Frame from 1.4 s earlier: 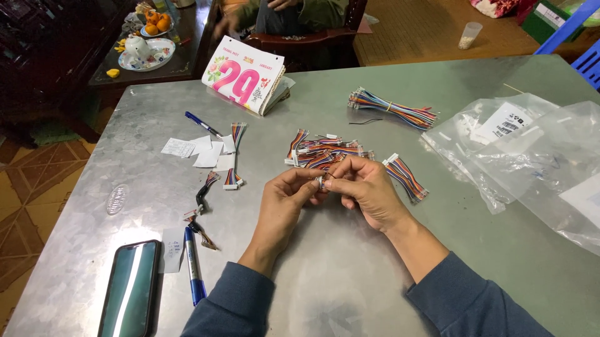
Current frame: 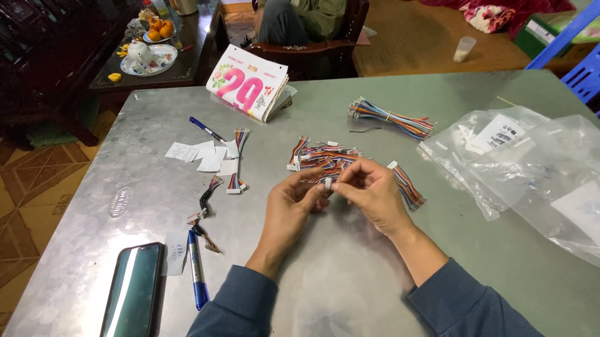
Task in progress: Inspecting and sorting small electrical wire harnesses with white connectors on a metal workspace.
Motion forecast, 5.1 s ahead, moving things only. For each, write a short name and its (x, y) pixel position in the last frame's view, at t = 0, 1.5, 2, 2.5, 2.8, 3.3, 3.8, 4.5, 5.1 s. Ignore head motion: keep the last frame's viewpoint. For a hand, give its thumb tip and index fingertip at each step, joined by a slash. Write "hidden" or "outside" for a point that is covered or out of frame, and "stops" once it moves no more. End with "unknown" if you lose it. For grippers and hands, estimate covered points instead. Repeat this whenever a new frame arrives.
multicolored wire harness: hidden hidden (331, 187) (342, 182) (333, 180) (336, 176) (336, 180) (342, 182) (333, 177)
left hand: (323, 188)/(322, 169) (305, 192)/(307, 186) (310, 199)/(315, 187) (310, 193)/(312, 180) (332, 196)/(329, 194) (319, 194)/(324, 203) (323, 195)/(328, 204) (337, 196)/(340, 206) (329, 190)/(336, 198)
right hand: (333, 185)/(341, 182) (342, 170)/(340, 169) (340, 188)/(342, 189) (347, 179)/(349, 171) (336, 178)/(345, 168) (324, 187)/(331, 185) (335, 175)/(340, 175) (339, 172)/(346, 176) (340, 169)/(342, 175)

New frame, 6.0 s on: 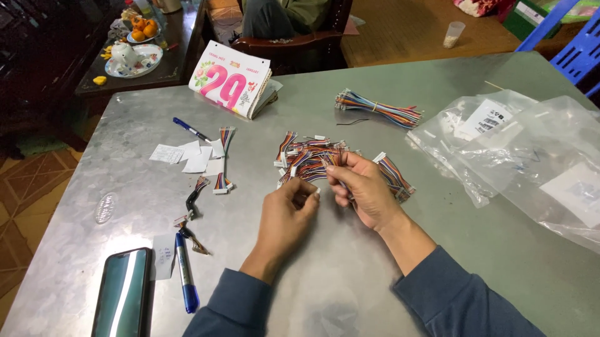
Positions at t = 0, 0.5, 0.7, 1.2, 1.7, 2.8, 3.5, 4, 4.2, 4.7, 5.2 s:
multicolored wire harness: (334, 168) (329, 171) (330, 169) (323, 174) (324, 176) (319, 174) (326, 171) (323, 172) (320, 175) (323, 174) (326, 172)
small white connector housing: (317, 191) (308, 183) (301, 181) (301, 178) (305, 182) stops
left hand: (316, 198)/(318, 193) (310, 186)/(306, 179) (304, 184)/(303, 169) (300, 180)/(301, 171) (300, 179)/(304, 174) (302, 184)/(306, 173) (307, 187)/(309, 169) (307, 188)/(311, 170) (303, 187)/(308, 171) (307, 179)/(311, 174) (307, 187)/(310, 170)
right hand: (325, 166)/(329, 166) (319, 182)/(322, 178) (320, 179)/(323, 174) (313, 185)/(317, 181) (309, 186)/(314, 183) (312, 184)/(316, 184) (317, 184)/(322, 181) (314, 187)/(317, 183) (311, 190)/(315, 184) (312, 186)/(318, 180) (316, 186)/(324, 180)

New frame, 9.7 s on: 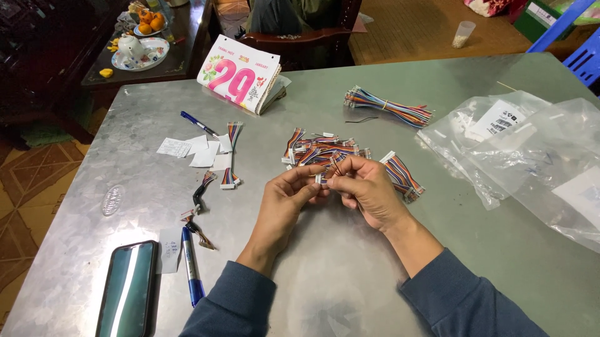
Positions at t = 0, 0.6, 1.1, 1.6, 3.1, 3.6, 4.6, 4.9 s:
multicolored wire harness: (335, 169) (331, 171) (328, 174) (334, 170) (334, 171) (332, 173) (328, 177) (326, 179)

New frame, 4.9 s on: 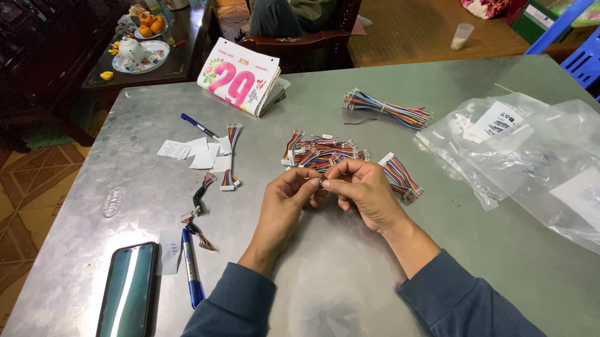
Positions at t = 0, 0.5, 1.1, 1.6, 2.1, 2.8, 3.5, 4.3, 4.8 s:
pile of short wire harnesses: (323, 154) (323, 154) (323, 154) (323, 154) (323, 154) (323, 154) (323, 154) (311, 159) (315, 157)
left hand: (317, 180)/(322, 175) (318, 185)/(322, 173) (317, 185)/(322, 171) (317, 184)/(322, 173) (318, 183)/(321, 178) (316, 182)/(323, 173) (316, 185)/(325, 171) (296, 188)/(293, 164) (291, 178)/(290, 171)
right hand: (323, 184)/(328, 181) (326, 183)/(335, 180) (326, 187)/(333, 182) (324, 186)/(332, 181) (320, 182)/(325, 179) (325, 187)/(333, 185) (325, 188)/(329, 181) (338, 170)/(330, 151) (348, 153)/(343, 144)

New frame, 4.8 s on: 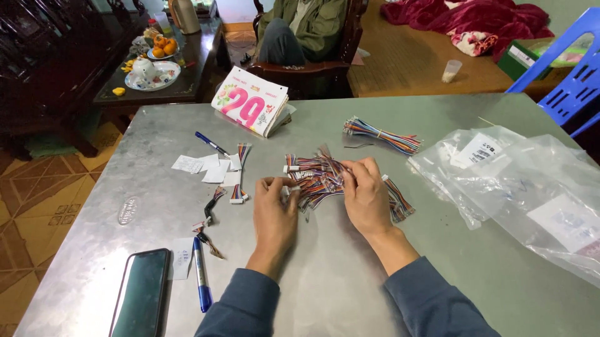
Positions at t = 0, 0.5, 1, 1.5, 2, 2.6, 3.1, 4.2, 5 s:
multicolored wire harness: hidden (324, 192) (322, 196) (304, 187) (321, 184) (338, 185) (338, 183) (332, 187) (332, 191)
small white connector housing: hidden hidden hidden hidden hidden (312, 206) (310, 196) stops
left hand: (296, 194)/(295, 188) (313, 199)/(314, 191) (311, 211)/(311, 213) (295, 188)/(303, 199) (318, 200)/(317, 202) (310, 212)/(311, 204) (310, 203)/(307, 198) (311, 190)/(315, 179) (310, 194)/(314, 187)
right hand: (347, 174)/(343, 166) (329, 197)/(329, 194) (325, 184)/(320, 170) (315, 201)/(315, 181) (319, 191)/(321, 191) (335, 185)/(337, 184) (327, 190)/(328, 185) (325, 194)/(325, 190) (321, 196)/(325, 193)

